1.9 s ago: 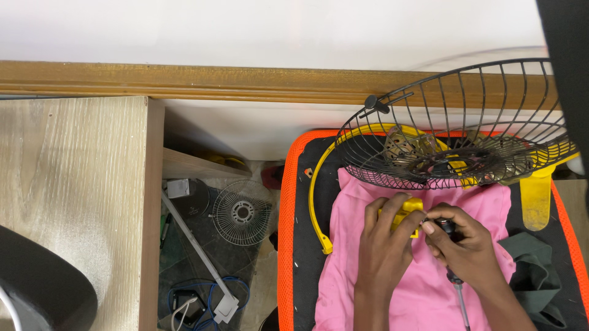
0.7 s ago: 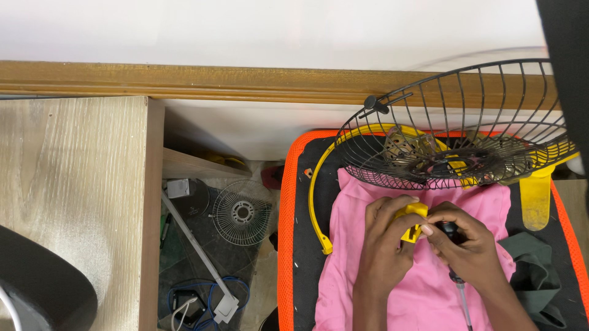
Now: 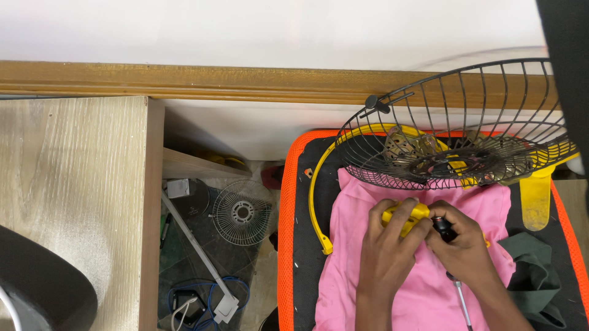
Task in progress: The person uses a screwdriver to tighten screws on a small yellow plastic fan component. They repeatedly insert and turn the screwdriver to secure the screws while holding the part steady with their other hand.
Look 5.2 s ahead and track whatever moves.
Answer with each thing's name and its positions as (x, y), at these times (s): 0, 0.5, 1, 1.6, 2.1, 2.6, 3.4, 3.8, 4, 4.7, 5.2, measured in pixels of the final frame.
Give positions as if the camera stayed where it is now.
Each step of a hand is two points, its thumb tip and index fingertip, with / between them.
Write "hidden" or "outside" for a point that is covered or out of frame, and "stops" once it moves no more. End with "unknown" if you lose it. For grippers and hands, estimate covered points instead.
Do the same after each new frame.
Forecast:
yellow plastic fan component: (410, 217) (398, 212) (395, 215) (385, 211) (380, 210) (383, 210) (411, 216) (414, 216) (418, 217) (404, 210) (401, 214)
red and black screwdriver: (454, 272) (453, 271) (483, 259) (492, 250) (480, 228) (492, 214) (444, 264) (447, 265) (446, 264) (458, 264) (459, 267)
long black screw: hidden hidden hidden hidden hidden (396, 213) hidden hidden hidden (433, 216) (430, 222)
left hand: (412, 237)/(425, 219) (404, 230)/(410, 209) (411, 219)/(401, 204) (404, 226)/(391, 204) (377, 225)/(384, 208) (382, 228)/(393, 212) (419, 239)/(430, 224) (422, 242)/(435, 226) (424, 243)/(439, 225) (402, 233)/(418, 213) (398, 232)/(408, 220)
right hand: (424, 229)/(422, 217) (417, 224)/(412, 212) (500, 202)/(496, 204) (507, 245)/(574, 239) (480, 234)/(552, 221) (502, 223)/(573, 209) (427, 227)/(434, 197) (429, 227)/(437, 192) (429, 227)/(440, 193) (445, 221)/(467, 192) (448, 225)/(470, 194)

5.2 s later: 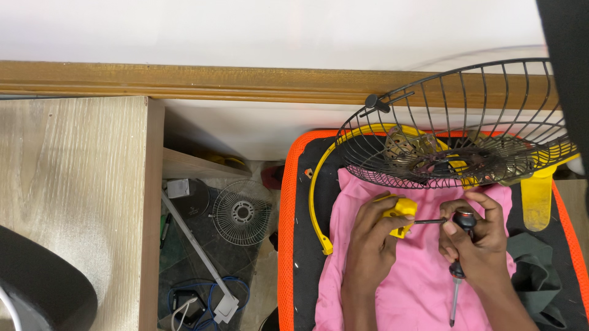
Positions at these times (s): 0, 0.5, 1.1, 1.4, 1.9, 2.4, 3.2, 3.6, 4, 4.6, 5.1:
left hand: (398, 231)/(408, 219) (402, 234)/(415, 217) (403, 235)/(419, 216) (406, 234)/(420, 216) (398, 229)/(410, 212) (404, 235)/(420, 214) (411, 234)/(416, 208) (410, 228)/(421, 209) (412, 229)/(420, 205) (409, 226)/(421, 206) (422, 229)/(432, 214)
right hand: (447, 225)/(469, 193) (446, 225)/(471, 198) (429, 234)/(424, 225) (424, 238)/(426, 228) (441, 234)/(456, 211) (444, 237)/(456, 218) (433, 236)/(440, 224) (425, 236)/(429, 225) (422, 231)/(426, 221) (429, 227)/(426, 221) (432, 226)/(429, 213)

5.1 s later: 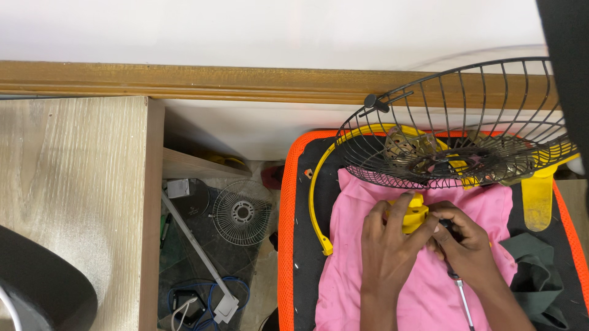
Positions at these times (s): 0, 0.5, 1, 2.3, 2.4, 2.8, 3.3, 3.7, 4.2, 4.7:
yellow plastic fan component: (410, 213) (394, 209) (385, 207) (379, 207) (379, 207) (381, 208) stops
red and black screwdriver: (455, 273) (470, 244) (462, 244) (488, 211) (490, 212) (490, 215) (493, 215) (494, 216) (493, 216) (489, 213)
left hand: (423, 230)/(433, 215) (400, 227)/(414, 212) (398, 220)/(403, 205) (382, 227)/(395, 203) (382, 228)/(396, 203) (383, 228)/(397, 206) (388, 229)/(399, 211) (389, 228)/(401, 211) (386, 225)/(393, 200) (383, 226)/(391, 204)
right hand: (433, 227)/(429, 214) (503, 225)/(524, 210) (495, 233)/(537, 217) (490, 217)/(566, 208) (492, 217)/(564, 208) (493, 220)/(567, 211) (495, 224)/(577, 215) (490, 224)/(574, 221) (495, 225)/(566, 217) (490, 225)/(567, 211)

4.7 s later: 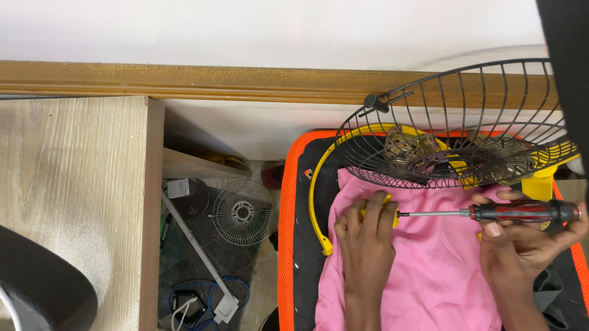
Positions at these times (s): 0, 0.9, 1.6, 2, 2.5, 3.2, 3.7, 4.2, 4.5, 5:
red and black screwdriver: (490, 212) (491, 222) (495, 224) (494, 221) (494, 220) (495, 218) (498, 220) (489, 213) (463, 228) (424, 266)
left hand: (384, 226)/(391, 204) (388, 225)/(393, 204) (389, 225)/(396, 205) (389, 224)/(396, 205) (390, 222)/(395, 204) (389, 223)/(395, 203) (399, 223)/(402, 204) (385, 230)/(395, 205) (385, 228)/(391, 199) (385, 225)/(387, 197)
right hand: (490, 224)/(568, 210) (488, 222)/(568, 221) (489, 227)/(579, 225) (490, 227)/(574, 221) (489, 227)/(574, 226) (488, 226)/(578, 223) (488, 223)/(579, 217) (493, 219)/(558, 200) (490, 209)/(508, 194) (416, 234)/(416, 219)

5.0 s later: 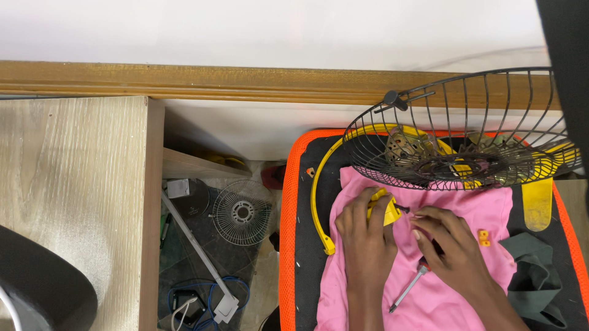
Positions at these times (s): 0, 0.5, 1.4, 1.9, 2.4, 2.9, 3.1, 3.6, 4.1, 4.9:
yellow plastic fan component: (386, 208) (385, 207) (382, 215) (389, 214) (382, 215) (392, 227) (392, 227) (402, 227) (390, 228) (398, 231)
long black screw: (403, 209) (408, 219) (428, 217) (432, 211) (437, 219) (423, 247) (421, 249) (421, 253) (420, 256) (418, 249)
left hand: (385, 224)/(387, 195) (386, 222)/(387, 195) (394, 221)/(359, 184) (395, 218)/(380, 192) (385, 217)/(374, 197) (391, 227)/(393, 207) (391, 220)/(393, 206) (401, 217)/(402, 209) (386, 221)/(390, 209) (398, 224)/(395, 214)
right hand: (416, 232)/(415, 218) (409, 229)/(408, 215) (432, 223)/(430, 215) (438, 223)/(436, 215) (448, 227)/(450, 219) (436, 251)/(441, 245) (430, 254)/(437, 247) (420, 255)/(429, 247) (421, 260)/(426, 248) (423, 249)/(419, 245)

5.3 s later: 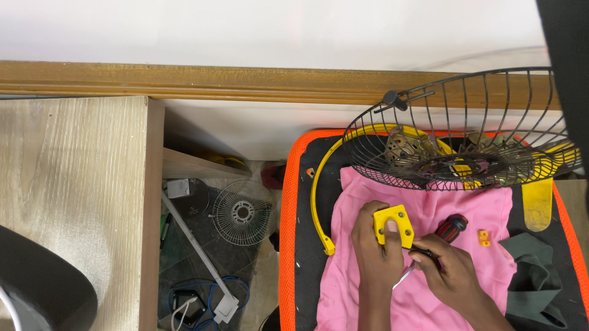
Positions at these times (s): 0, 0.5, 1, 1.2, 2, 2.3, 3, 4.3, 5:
yellow plastic fan component: (394, 226) (393, 239) (406, 207) (409, 206) (391, 215) (374, 218) (397, 230) (413, 224) (404, 213)
long black screw: (423, 251) (424, 259) (442, 231) (445, 230) (445, 231) (426, 235) (419, 245) (440, 230) (436, 225)
left hand: (391, 220)/(387, 207) (382, 227)/(395, 218) (413, 218)/(406, 199) (412, 218)/(411, 200) (381, 215)/(378, 193) (342, 210)/(361, 195) (389, 221)/(401, 205) (438, 241)/(435, 224) (425, 229)/(428, 216)
right hand: (414, 255)/(415, 242) (425, 263)/(437, 254) (449, 241)/(449, 230) (443, 237)/(445, 226) (450, 242)/(450, 230) (434, 246)/(431, 239) (432, 253)/(436, 250) (447, 235)/(453, 225) (439, 233)/(440, 222)

